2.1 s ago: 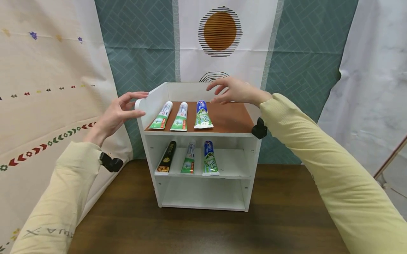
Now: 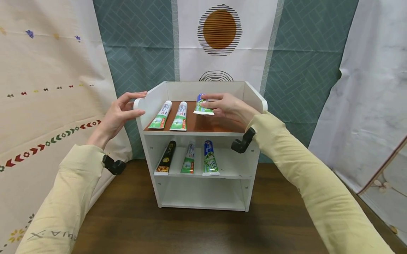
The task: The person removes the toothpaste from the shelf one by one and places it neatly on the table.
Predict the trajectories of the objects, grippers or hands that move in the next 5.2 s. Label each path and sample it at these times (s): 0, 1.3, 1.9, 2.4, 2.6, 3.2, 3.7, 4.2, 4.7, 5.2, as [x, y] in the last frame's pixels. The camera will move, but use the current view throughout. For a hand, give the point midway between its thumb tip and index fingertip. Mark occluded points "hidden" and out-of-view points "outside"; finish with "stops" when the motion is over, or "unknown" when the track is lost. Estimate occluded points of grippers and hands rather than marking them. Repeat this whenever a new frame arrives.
blue and green toothpaste tube: [203, 104] [249, 85] [279, 92] [287, 127] [288, 142] [286, 172] [284, 189] [284, 197] stops
right hand: [201, 102] [246, 79] [279, 88] [285, 124] [285, 140] [283, 172] [281, 189] [279, 197] [280, 199] [280, 200]

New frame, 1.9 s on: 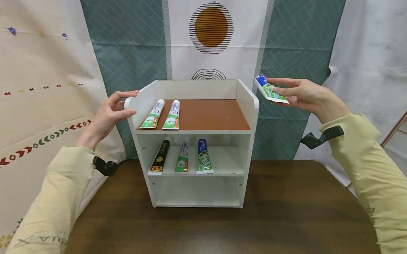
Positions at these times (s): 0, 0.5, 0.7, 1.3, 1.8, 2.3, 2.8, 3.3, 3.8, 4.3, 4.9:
blue and green toothpaste tube: [270, 90] [278, 124] [279, 138] [279, 168] [277, 185] [277, 192] [277, 194] stops
right hand: [270, 86] [277, 121] [277, 137] [276, 168] [274, 185] [273, 192] [273, 195] [273, 196] [276, 196] [276, 173] [269, 117]

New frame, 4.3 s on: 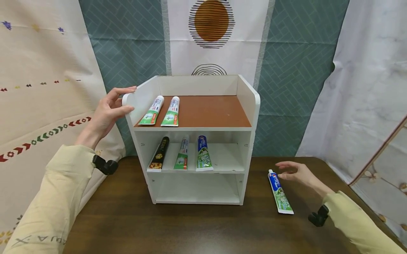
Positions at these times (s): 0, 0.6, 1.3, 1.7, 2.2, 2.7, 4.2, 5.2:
white and green toothpaste tube: [172, 112] [172, 112] [172, 112] [172, 112] [172, 112] [171, 112] [183, 95] [248, 77]
right hand: [277, 170] [271, 113] [245, 72] [215, 76] [183, 99] [167, 110] [182, 94] [247, 76]

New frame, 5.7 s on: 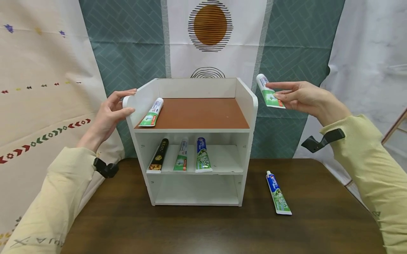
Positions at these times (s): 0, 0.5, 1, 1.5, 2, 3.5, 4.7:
white and green toothpaste tube: [269, 92] [281, 119] [281, 149] [285, 172] [292, 187] [289, 191] [289, 192]
right hand: [269, 91] [282, 120] [281, 152] [284, 175] [289, 190] [288, 196] [292, 181]

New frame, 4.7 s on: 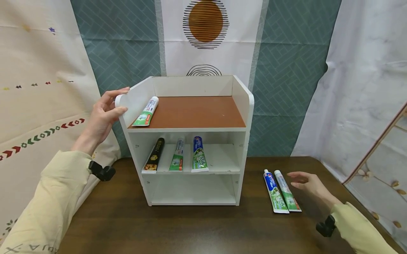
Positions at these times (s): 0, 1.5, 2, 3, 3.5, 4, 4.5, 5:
white and green toothpaste tube: [147, 111] [147, 111] [147, 111] [147, 111] [144, 113] [140, 114] [140, 114] [152, 102]
right hand: [289, 179] [240, 76] [202, 81] [152, 108] [145, 108] [139, 110] [137, 113] [152, 104]

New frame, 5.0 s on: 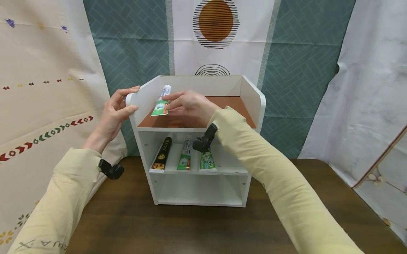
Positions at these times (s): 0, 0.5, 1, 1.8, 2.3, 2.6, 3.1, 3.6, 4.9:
white and green toothpaste tube: [162, 102] [194, 83] [230, 76] [271, 88] [288, 113] [296, 131] [298, 155] [305, 176] [308, 194]
right hand: [162, 103] [196, 83] [232, 74] [278, 89] [295, 118] [302, 136] [304, 161] [310, 182] [313, 201]

